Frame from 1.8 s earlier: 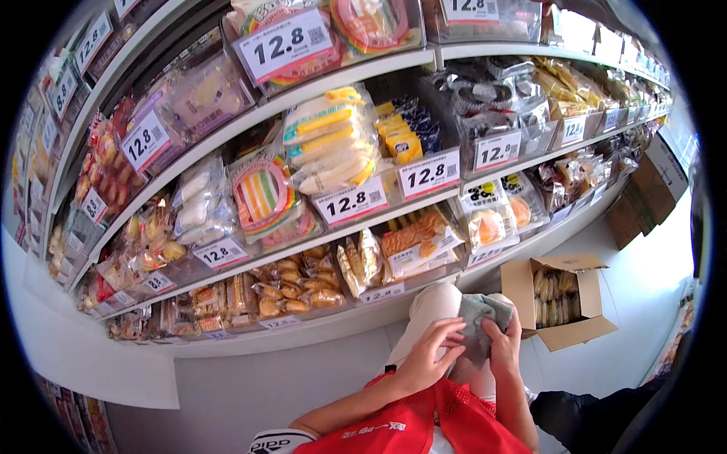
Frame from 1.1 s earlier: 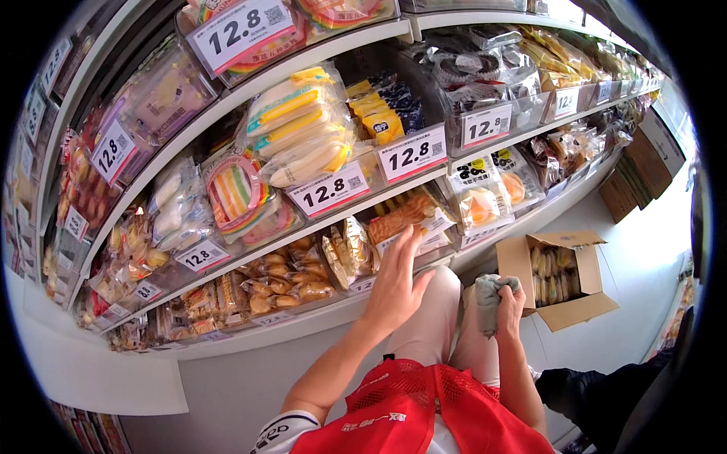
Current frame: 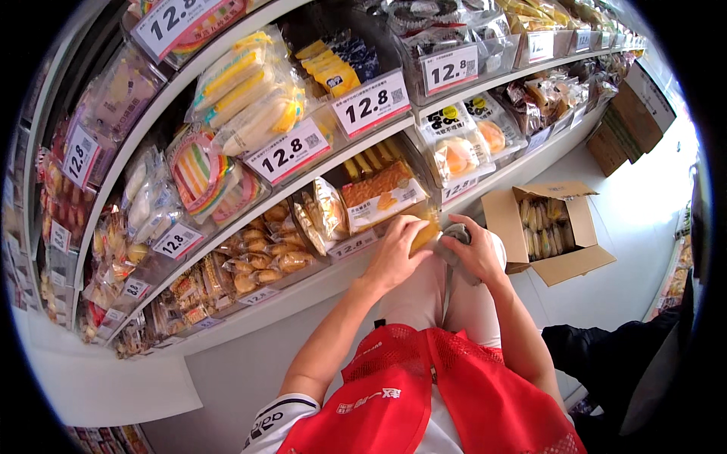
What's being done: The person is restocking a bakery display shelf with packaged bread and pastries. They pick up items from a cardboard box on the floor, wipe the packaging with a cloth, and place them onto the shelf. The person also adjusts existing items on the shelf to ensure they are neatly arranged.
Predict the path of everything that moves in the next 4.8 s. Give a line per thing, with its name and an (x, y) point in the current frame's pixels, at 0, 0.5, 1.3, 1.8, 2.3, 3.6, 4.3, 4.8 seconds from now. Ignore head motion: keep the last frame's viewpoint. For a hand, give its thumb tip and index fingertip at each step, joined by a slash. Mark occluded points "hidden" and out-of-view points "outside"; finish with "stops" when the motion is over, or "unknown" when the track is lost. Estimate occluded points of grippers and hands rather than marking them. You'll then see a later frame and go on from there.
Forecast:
grey-green cleaning cloth: (457, 247) (448, 248) (486, 274) (495, 292) (494, 301) (433, 220) (441, 232) (471, 264)
orange cake package with white label: (424, 232) (416, 227) (424, 271) (428, 282) (422, 276) (389, 191) stops
left hand: (427, 251)/(427, 220) (401, 245)/(407, 230) (382, 255)/(389, 248) (369, 251)/(390, 259) (363, 248)/(382, 257) (371, 246)/(356, 227) (329, 229)/(333, 214) (331, 225)/(332, 215)
right hand: (447, 239)/(453, 217) (441, 243)/(439, 212) (480, 242)/(478, 247) (485, 256)/(482, 262) (482, 275)/(476, 281) (438, 172)/(430, 181) (436, 199)/(446, 196) (478, 233)/(476, 234)

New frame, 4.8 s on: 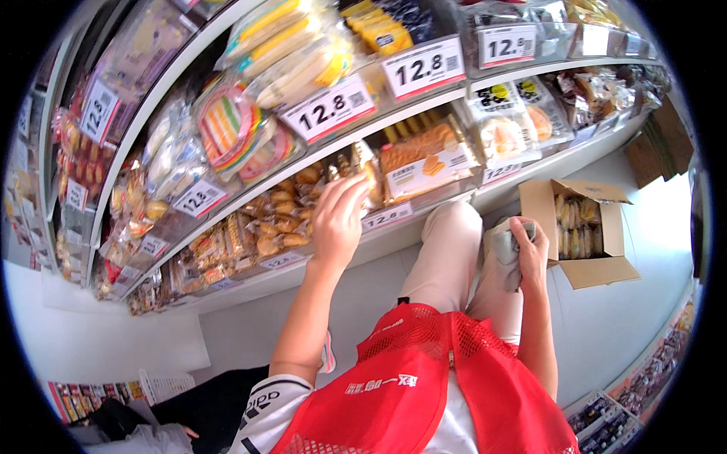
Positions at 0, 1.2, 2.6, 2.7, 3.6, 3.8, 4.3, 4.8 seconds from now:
grey-green cleaning cloth: (503, 252) (472, 259) (498, 252) (506, 253) hidden hidden hidden hidden
open cardboard box of pastries: (578, 228) (578, 228) (578, 228) (578, 228) (576, 229) (578, 232) (582, 222) (597, 235)
left hand: (366, 194)/(368, 183) (447, 233)/(446, 224) (493, 271)/(490, 248) (498, 288)/(501, 254) (447, 247)/(448, 242) (451, 246)/(451, 243) (459, 249)/(458, 240) (456, 251)/(458, 241)
right hand: (515, 220)/(512, 222) (504, 245)/(483, 250) (503, 251)/(500, 254) (505, 256)/(504, 254) (533, 243)/(543, 246) (544, 247)/(544, 248) (553, 232)/(557, 237) (548, 192)/(555, 184)

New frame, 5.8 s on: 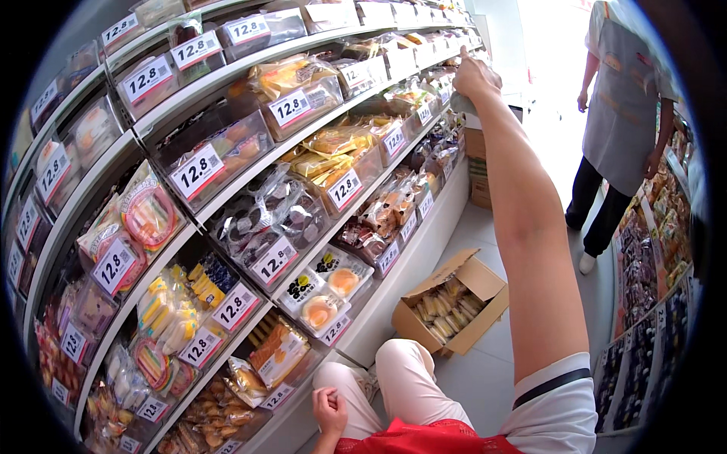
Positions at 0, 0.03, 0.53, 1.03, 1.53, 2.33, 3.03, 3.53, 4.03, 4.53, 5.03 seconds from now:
grey-green cleaning cloth: (462, 104) (463, 104) (474, 105) (472, 135) (393, 330) (384, 367) (530, 206) (395, 347) (401, 358) stops
left hand: (339, 397)/(335, 391) (339, 397)/(335, 391) (338, 397)/(334, 391) (342, 396)/(338, 391) (345, 395)/(340, 390) (343, 395)/(338, 389) (343, 394)/(338, 389) (341, 398)/(335, 391) (300, 363)/(273, 340) (295, 364)/(268, 328) (314, 365)/(276, 332)
right hand: (466, 77)/(463, 47) (467, 76)/(464, 46) (477, 78)/(472, 49) (468, 112)/(460, 86) (369, 313)/(373, 314) (380, 342)/(363, 341) (541, 179)/(550, 170) (379, 325)/(373, 319) (385, 338)/(376, 330) stops

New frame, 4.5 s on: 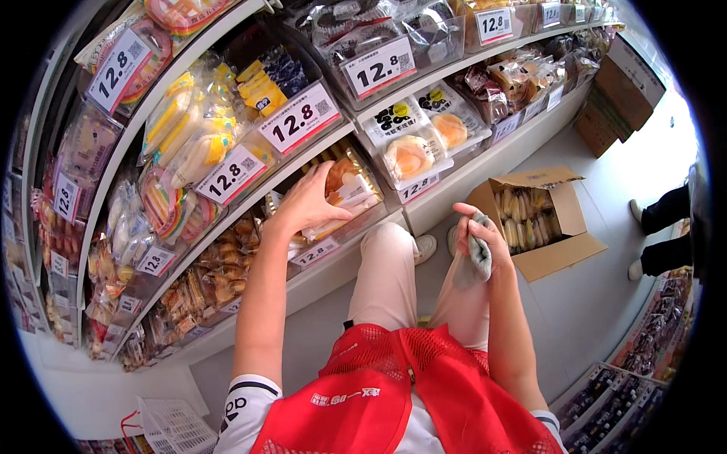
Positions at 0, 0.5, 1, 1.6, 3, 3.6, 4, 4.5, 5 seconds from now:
grey-green cleaning cloth: (475, 254) (474, 251) (451, 248) (383, 229) (477, 257) stops
orange cake package with white label: (342, 195) (345, 196) (330, 204) (316, 208) (277, 227) stops
rainbow toast package: (162, 201) (162, 201) (162, 201) (162, 201) (162, 201) (162, 201) (165, 190) (171, 185) (168, 190)
left hand: (349, 218)/(328, 162) (372, 225)/(339, 170) (334, 264)/(305, 242) (299, 241)/(293, 233) (206, 237)/(178, 228) (184, 230)/(161, 213) (177, 199)/(163, 177) (169, 187)/(164, 176) (169, 209)/(159, 191)
right hand: (471, 223)/(457, 207) (472, 221)/(457, 204) (432, 226)/(434, 193) (365, 208)/(365, 181) (471, 214)/(467, 208) stops

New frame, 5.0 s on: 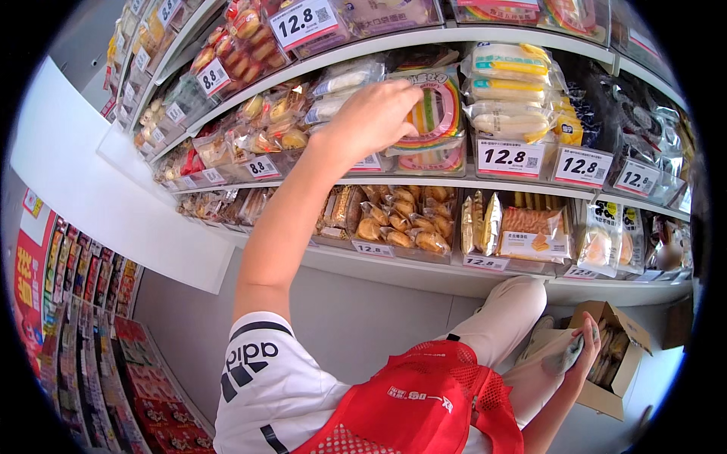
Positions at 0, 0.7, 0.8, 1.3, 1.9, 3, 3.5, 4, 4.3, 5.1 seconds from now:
grey-green cleaning cloth: (565, 354) (564, 355) (564, 355) (564, 355) (478, 350) (381, 414) (390, 400) (429, 372) (425, 371) (462, 372)
rainbow toast package: (427, 110) (428, 107) (425, 106) (409, 85) (367, 259) (306, 353) (236, 345) (219, 342) (219, 343) (435, 294)
left hand: (413, 125)/(414, 102) (437, 133)/(448, 114) (439, 130)/(449, 123) (401, 59)/(403, 58) (334, 296)/(328, 288) (272, 336)/(277, 311) (217, 289)/(211, 289) (192, 291)/(189, 290) (193, 295)/(187, 286) (370, 186)/(364, 150)
right hand: (589, 320)/(585, 314) (589, 320)/(586, 314) (589, 320)/(586, 313) (589, 320)/(586, 314) (479, 318)/(458, 292) (345, 315)/(305, 328) (362, 334)/(328, 339) (416, 305)/(388, 311) (407, 311)/(383, 315) (449, 321)/(447, 312)

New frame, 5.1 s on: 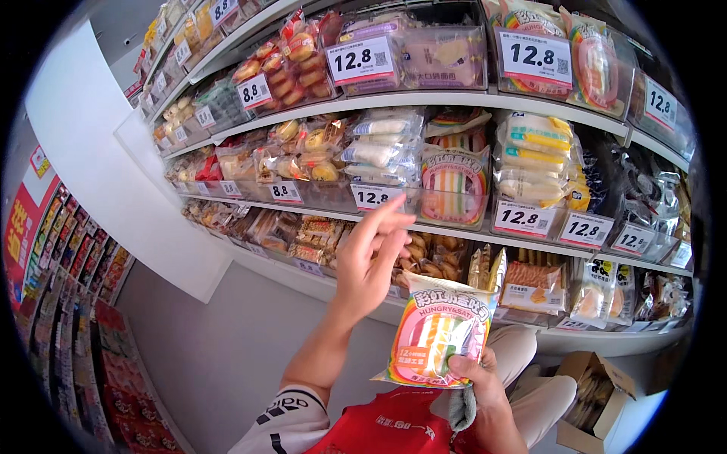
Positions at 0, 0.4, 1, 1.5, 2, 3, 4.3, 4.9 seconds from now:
rainbow toast package: (441, 335) (451, 340) (449, 345) (448, 346) (449, 345) (449, 347) (465, 346) (461, 349)
purple bread package: (443, 60) (443, 60) (443, 60) (443, 60) (443, 60) (443, 60) (438, 38) (321, 70)
left hand: (402, 231)/(399, 196) (463, 154)/(422, 97) (463, 153)/(433, 95) (462, 153)/(435, 94) (462, 154)/(434, 95) (442, 107)/(430, 75) (429, 10)/(426, 11) (311, 35)/(321, 31)
right hand: (451, 361)/(449, 353) (461, 365)/(457, 356) (459, 370)/(455, 357) (457, 371)/(455, 359) (458, 372)/(455, 360) (460, 372)/(457, 362) (470, 369)/(466, 359) (476, 371)/(473, 359)

